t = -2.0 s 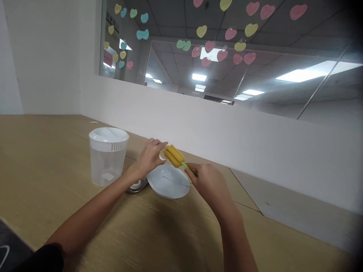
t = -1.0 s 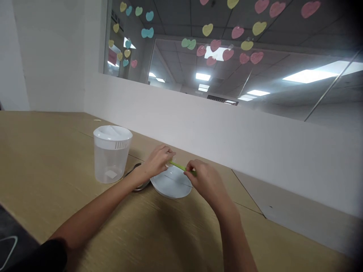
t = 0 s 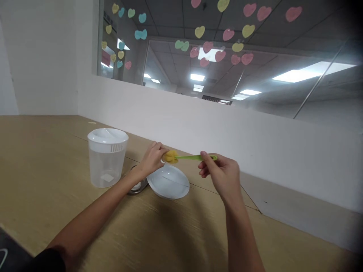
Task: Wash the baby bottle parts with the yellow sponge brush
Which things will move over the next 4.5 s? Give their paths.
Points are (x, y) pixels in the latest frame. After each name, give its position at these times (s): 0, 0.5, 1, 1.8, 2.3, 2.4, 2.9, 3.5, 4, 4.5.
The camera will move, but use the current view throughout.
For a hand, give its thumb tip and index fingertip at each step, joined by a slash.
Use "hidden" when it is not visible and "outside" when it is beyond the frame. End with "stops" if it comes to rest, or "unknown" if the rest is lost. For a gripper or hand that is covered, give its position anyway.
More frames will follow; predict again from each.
yellow sponge brush with green handle: (186, 158) (209, 149) (200, 166) (194, 190) (192, 193) stops
clear baby bottle with white handles: (163, 157) (154, 159) (169, 177) (163, 218) (165, 220) (165, 220) (165, 217) stops
thin wire straw brush: (174, 181) (174, 181) (174, 181) (174, 181) (174, 181) (174, 181) (168, 180) (183, 156) (189, 155) (190, 154)
left hand: (163, 160)/(168, 153) (163, 168)/(165, 169) (175, 175)/(180, 153) (169, 222)/(178, 204) (173, 229)/(183, 205) (175, 223)/(186, 197) (158, 173)/(158, 163) (143, 175)/(144, 173) (143, 173)/(147, 165) (137, 178)/(139, 176)
right hand: (203, 151)/(202, 164) (238, 148)/(236, 158) (207, 159)/(206, 165) (202, 199)/(202, 201) (195, 198)/(199, 202) (194, 186)/(197, 189) (172, 182)/(170, 175) (189, 164)/(183, 158) (195, 160)/(191, 157) (195, 161)/(191, 158)

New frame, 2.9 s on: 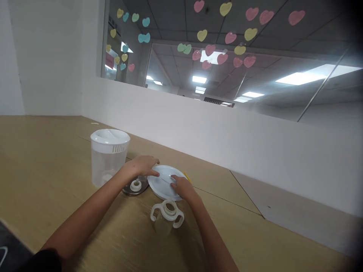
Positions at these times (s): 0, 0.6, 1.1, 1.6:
thin wire straw brush: (168, 182) (184, 157) (191, 157) (191, 156)
left hand: (158, 174)/(159, 164) (144, 176)/(145, 174) (144, 174)/(147, 166) (138, 180)/(140, 177)
right hand: (172, 184)/(171, 177) (190, 166)/(184, 160) (196, 162)/(192, 159) (196, 163)/(192, 160)

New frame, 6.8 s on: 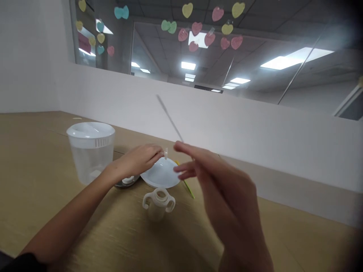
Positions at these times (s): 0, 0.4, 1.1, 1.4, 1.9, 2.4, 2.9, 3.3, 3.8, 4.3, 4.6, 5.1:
thin wire straw brush: (182, 141) (202, 135) (196, 141) (198, 142) (194, 139) (196, 139) (187, 142) (176, 147) (172, 150) (173, 149) (173, 154) (177, 148)
left hand: (164, 153)/(162, 160) (166, 151)/(166, 156) (166, 153)/(169, 158) (167, 153)/(168, 159) (169, 155)/(169, 161) (168, 155)/(171, 159) (170, 155)/(174, 158) (169, 154)/(172, 157) (170, 153)/(175, 156) (172, 158)/(176, 160) (173, 159)/(176, 163) (172, 156)/(172, 161)
right hand: (197, 167)/(176, 146) (199, 135)/(195, 139) (194, 138)/(185, 148) (198, 138)/(188, 147) (187, 138)/(181, 146) (189, 137)/(183, 146) (181, 140)/(177, 150) (183, 141)/(176, 145) (172, 145)/(169, 153) (179, 141)/(183, 133) (181, 142)/(175, 144) (184, 140)/(181, 148)

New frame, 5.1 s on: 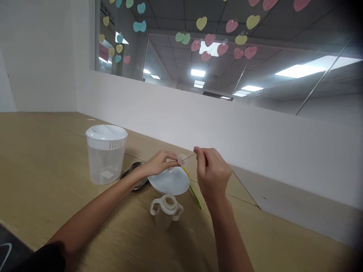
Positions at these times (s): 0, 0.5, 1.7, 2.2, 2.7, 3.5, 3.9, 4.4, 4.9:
thin wire straw brush: (189, 156) (196, 160) (184, 159) (275, 162) (190, 167) (173, 177) (166, 180) stops
clear straw with disc and white weight: (181, 160) (182, 162) (180, 159) (178, 166) (177, 164) (175, 159) (186, 162) (192, 165) (181, 170)
left hand: (183, 163)/(181, 168) (183, 165)/(184, 169) (183, 162)/(183, 163) (177, 169)/(176, 169) unknown
right hand: (197, 149)/(193, 156) (211, 151)/(205, 156) (188, 152)/(183, 160) (329, 155)/(294, 161) (198, 153)/(194, 158) (188, 170)/(190, 173) (180, 159)/(181, 151) (187, 164)/(187, 155) (176, 171)/(176, 163)

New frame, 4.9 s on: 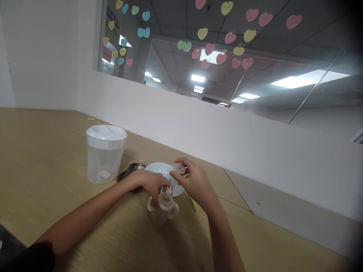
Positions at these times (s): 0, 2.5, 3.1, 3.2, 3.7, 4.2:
clear straw with disc and white weight: (178, 171) (165, 197) stops
white bottle collar with clear nipple: hidden hidden (178, 168) (179, 168) (179, 178) (178, 168)
right hand: (173, 172)/(173, 165) (174, 185)/(176, 178) (170, 169)/(168, 163) (169, 171)/(169, 162) (169, 178)/(171, 169) (172, 169)/(173, 162)

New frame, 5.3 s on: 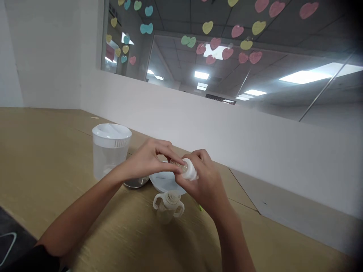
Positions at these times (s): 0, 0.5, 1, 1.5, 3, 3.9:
white bottle collar with clear nipple: (188, 169) (185, 177) (174, 193) (173, 197) stops
left hand: (183, 170)/(186, 165) (162, 204)/(180, 178) (163, 205)/(170, 193) (163, 207)/(172, 194) (165, 209)/(170, 199) (164, 208)/(170, 200)
right hand: (179, 169)/(181, 164) (182, 177)/(179, 175) (177, 192)/(168, 190) (176, 192)/(179, 194) (177, 189)/(178, 190) (173, 184)/(177, 185)

